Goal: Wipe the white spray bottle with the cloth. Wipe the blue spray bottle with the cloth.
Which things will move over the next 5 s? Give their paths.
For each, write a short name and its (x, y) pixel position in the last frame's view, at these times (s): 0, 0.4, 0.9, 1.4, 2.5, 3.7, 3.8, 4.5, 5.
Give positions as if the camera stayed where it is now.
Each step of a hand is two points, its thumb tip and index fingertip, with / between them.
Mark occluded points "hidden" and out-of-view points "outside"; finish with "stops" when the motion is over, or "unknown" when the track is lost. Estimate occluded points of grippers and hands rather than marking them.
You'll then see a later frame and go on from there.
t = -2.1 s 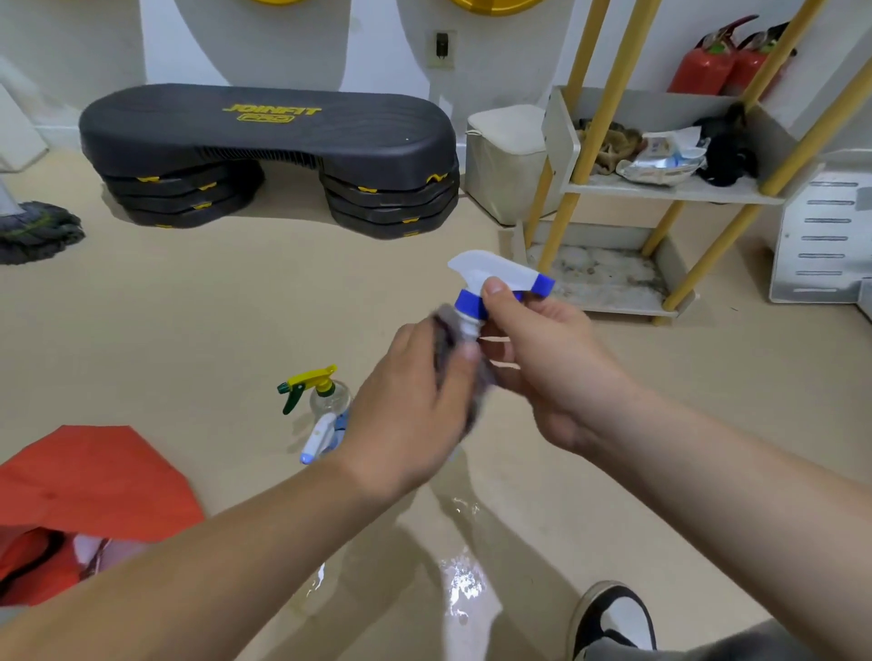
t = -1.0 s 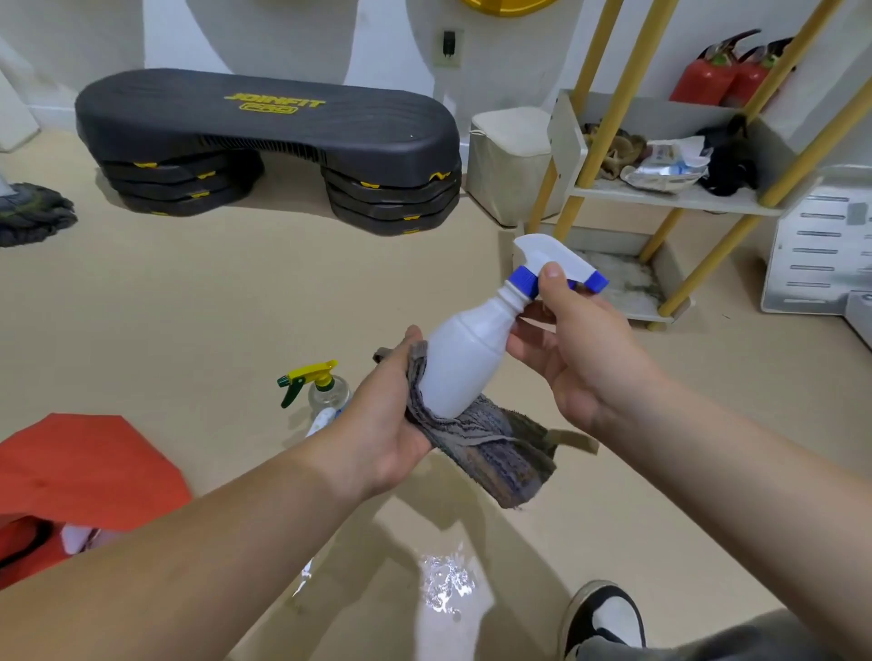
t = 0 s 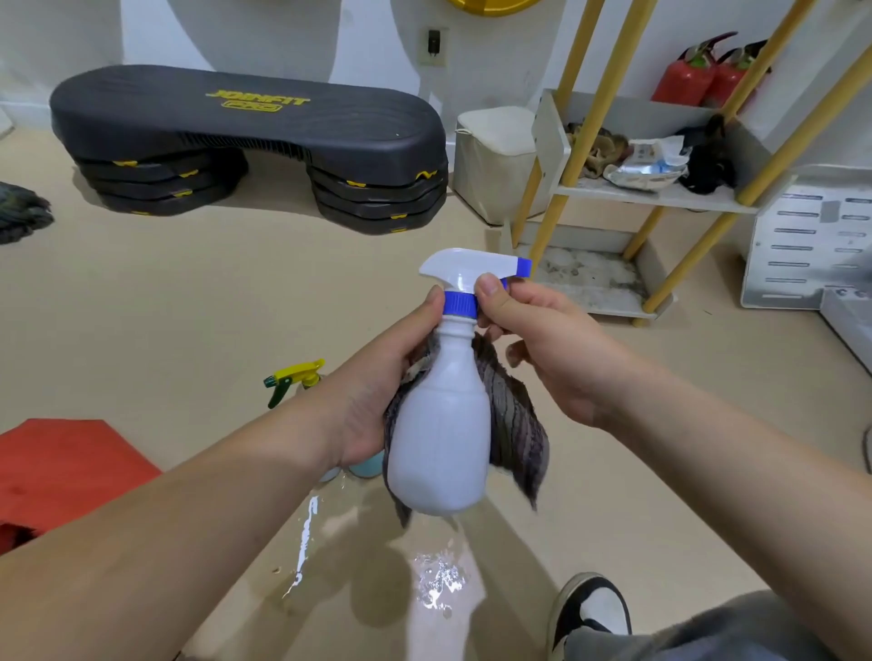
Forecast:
white spray bottle with dark blue nozzle: (446, 402) (445, 409) (470, 407) (476, 371) (476, 416) (622, 414) (605, 398) (623, 392) (628, 407)
gray striped cloth: (507, 423) (484, 398) (447, 358) (407, 455) (455, 361) (490, 464) (502, 446) (540, 444) (525, 452)
left hand: (451, 291)/(495, 328) (469, 320)/(465, 370) (460, 354)/(455, 367) (417, 326)/(454, 377) (476, 346)/(474, 348) (511, 374)/(508, 412) (514, 374)/(518, 410) (536, 407)/(550, 434) (523, 400)/(535, 427)
right hand: (477, 280)/(469, 313) (472, 293)/(473, 328) (426, 309)/(464, 348) (480, 285)/(474, 307) (456, 324)/(459, 326) (586, 341)/(609, 340) (586, 355)/(603, 355) (628, 387)/(639, 388) (540, 419)/(545, 432)

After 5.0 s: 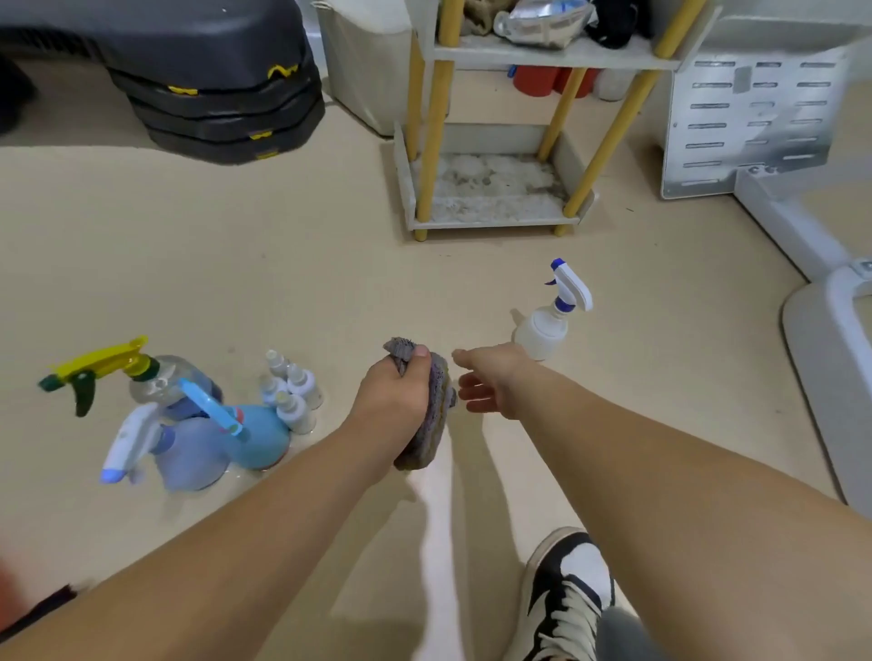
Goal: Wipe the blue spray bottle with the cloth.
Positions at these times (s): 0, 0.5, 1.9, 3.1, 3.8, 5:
blue spray bottle with pink trigger and base: (248, 432) (248, 432) (241, 379) (229, 377) (370, 373) (368, 455)
gray striped cloth: (429, 409) (263, 549) (141, 489) (138, 454) (154, 433) (247, 325)
left hand: (419, 342)/(437, 374) (258, 447)/(275, 477) (155, 375)/(146, 409) (129, 242)/(168, 307) (106, 252)/(177, 333) (236, 355)/(259, 222)
right hand: (454, 359)/(463, 372) (298, 429)/(308, 442) (206, 336)/(226, 330) (206, 371)/(216, 377) (279, 313)/(286, 332) (291, 315)/(301, 340)

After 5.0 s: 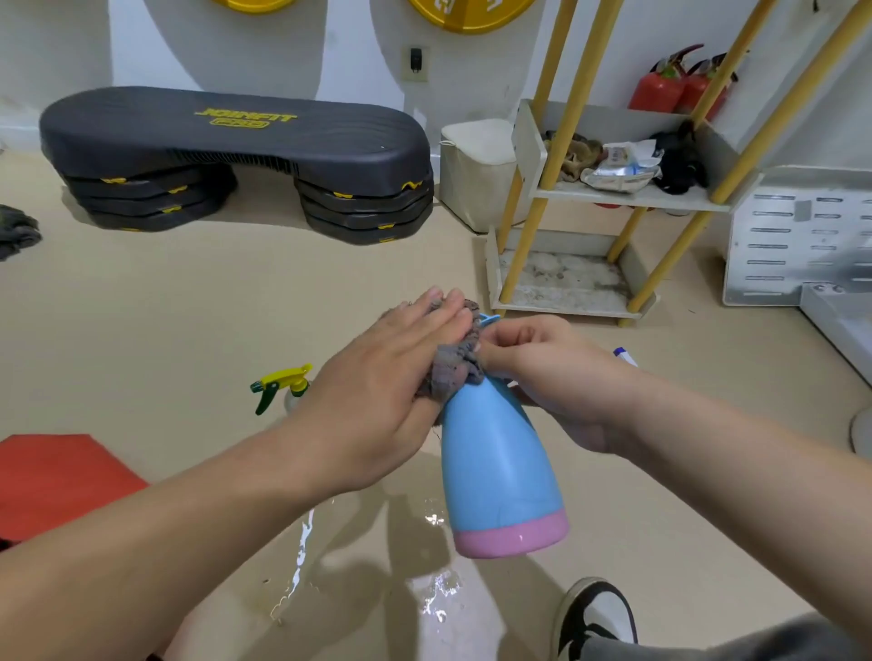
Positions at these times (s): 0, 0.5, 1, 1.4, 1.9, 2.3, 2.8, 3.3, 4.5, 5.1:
blue spray bottle with pink trigger and base: (496, 450) (491, 447) (502, 420) (523, 423) (497, 431) (466, 432) (464, 394) (471, 381) (434, 394) (441, 410)
gray striped cloth: (454, 363) (447, 353) (373, 360) (395, 386) (372, 404) (431, 349) (405, 493) (407, 479) (400, 350) (433, 345)
left hand: (450, 376)/(465, 313) (458, 368)/(470, 326) (328, 265)/(367, 304) (356, 270)/(383, 327) (388, 325)/(384, 355) (451, 338)/(479, 357) (426, 355)/(471, 375) (418, 362)/(462, 387) (403, 280)/(418, 328) (453, 342)/(436, 360)
right hand: (469, 361)/(466, 376) (472, 349)/(468, 360) (489, 345)/(488, 352) (498, 361)/(493, 356) (486, 369)/(485, 363) (467, 343)/(460, 351) (496, 304)/(484, 308) (505, 294)/(493, 294) (484, 316)/(465, 322) (445, 338)/(445, 348)

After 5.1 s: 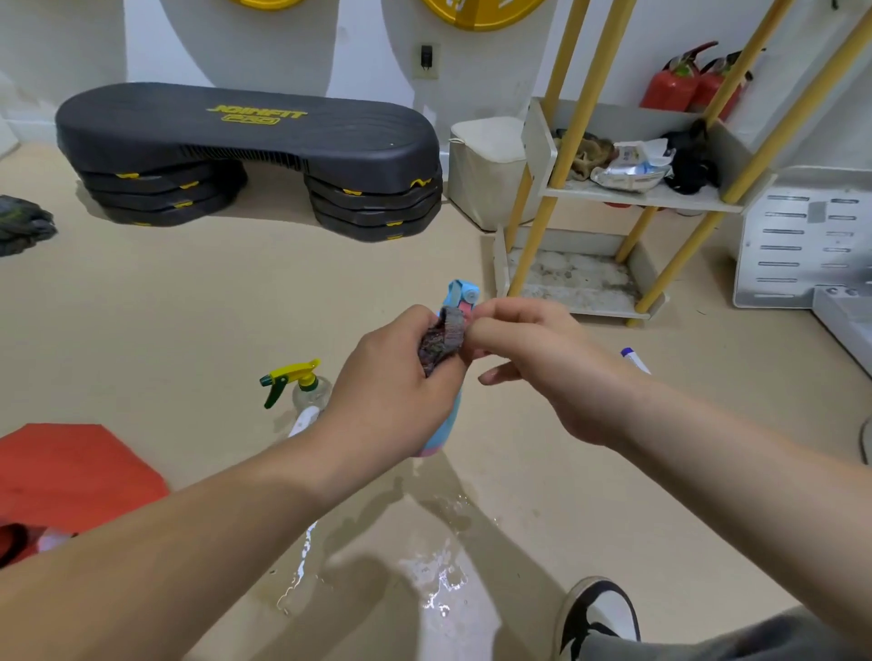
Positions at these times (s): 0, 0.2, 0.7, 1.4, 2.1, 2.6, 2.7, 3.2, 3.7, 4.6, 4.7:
blue spray bottle with pink trigger and base: (448, 406) (460, 407) (484, 409) (453, 381) (447, 383) (476, 360) (475, 358) (447, 386) (436, 405) (446, 382) (449, 379)
gray striped cloth: (441, 342) (445, 349) (457, 339) (430, 351) (409, 360) (447, 363) (414, 429) (408, 371) (443, 339) (418, 341) (389, 435)
left hand: (461, 339)/(444, 357) (474, 352)/(474, 358) (488, 333)/(489, 317) (421, 333)/(440, 334) (430, 330)/(443, 361) (449, 347)/(455, 337) (426, 347)/(448, 377) (446, 318)/(470, 364) (458, 293)/(480, 338) (409, 321)/(432, 353) (406, 326)/(433, 356)
right hand: (454, 335)/(453, 344) (459, 323)/(474, 352) (503, 292)/(505, 328) (505, 280)/(474, 304) (512, 289)/(481, 307) (534, 283)/(508, 291) (551, 281)/(523, 283) (513, 279)/(488, 292) (485, 283)/(475, 318) (499, 298)/(485, 326) (509, 288)/(489, 317)

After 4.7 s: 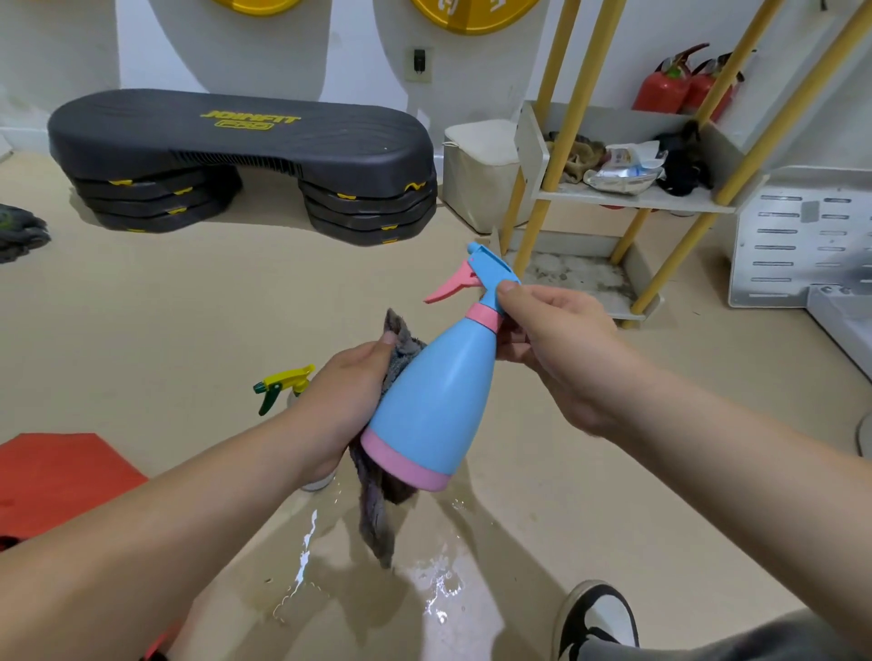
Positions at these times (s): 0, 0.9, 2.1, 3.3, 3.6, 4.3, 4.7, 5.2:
blue spray bottle with pink trigger and base: (440, 386) (441, 423) (436, 433) (434, 447) (447, 426) (421, 413) (464, 401) (433, 434)
gray striped cloth: (381, 443) (422, 381) (427, 367) (438, 384) (398, 413) (405, 364) (441, 401) (413, 337)
left hand: (397, 333)/(425, 362) (443, 342)/(465, 359) (440, 316)/(476, 354) (415, 341)/(442, 378) (369, 352)/(409, 373) (384, 306)/(400, 337) (430, 348)/(445, 373) (445, 340)/(459, 362)
right hand: (500, 293)/(480, 323) (471, 309)/(444, 326) (460, 325)/(448, 344) (452, 335)/(453, 358) (484, 326)/(469, 342) (467, 336)/(471, 365) (469, 316)/(475, 349) (486, 308)/(472, 344)

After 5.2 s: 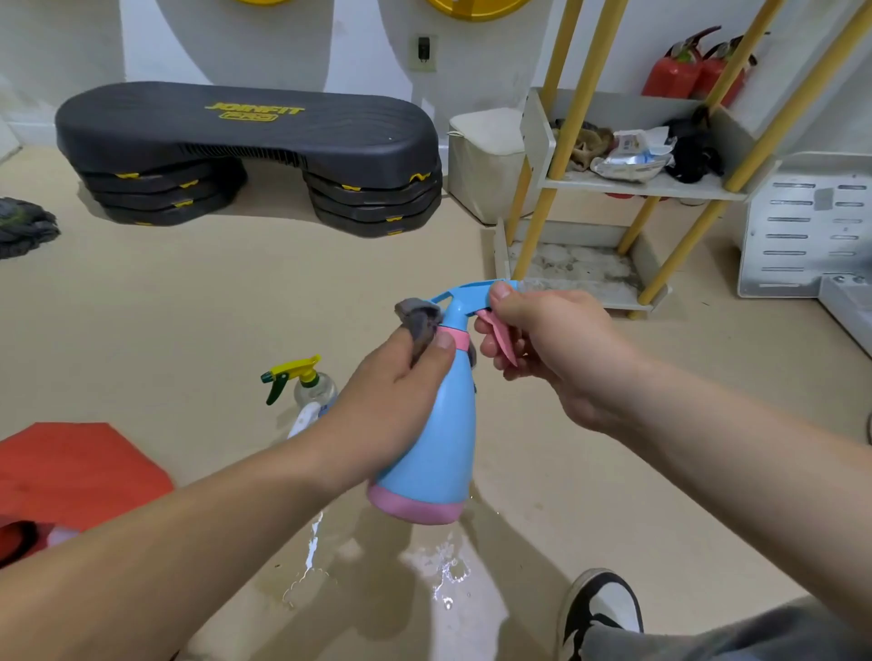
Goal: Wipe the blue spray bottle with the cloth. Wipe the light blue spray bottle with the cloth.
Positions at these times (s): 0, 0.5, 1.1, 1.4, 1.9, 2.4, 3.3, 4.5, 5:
blue spray bottle with pink trigger and base: (439, 420) (426, 414) (463, 384) (450, 358) (439, 359) (436, 391) (568, 406) (644, 437) (662, 454)
gray striped cloth: (418, 323) (417, 319) (421, 347) (428, 476) (400, 470) (449, 331) (481, 405) (570, 435) (532, 415)
left hand: (450, 325)/(464, 348) (416, 327)/(433, 343) (417, 373)/(448, 351) (404, 379)/(437, 381) (384, 366)/(397, 394) (424, 293)/(454, 298) (498, 398)/(517, 411) (576, 417)/(581, 430) (546, 391)/(545, 404)
right hand: (491, 294)/(478, 330) (471, 321)/(471, 361) (509, 298)/(500, 317) (521, 275)/(505, 295) (506, 281)/(496, 301) (491, 291)/(487, 317) (585, 309)/(578, 339) (655, 426)/(662, 443) (625, 392)/(633, 397)

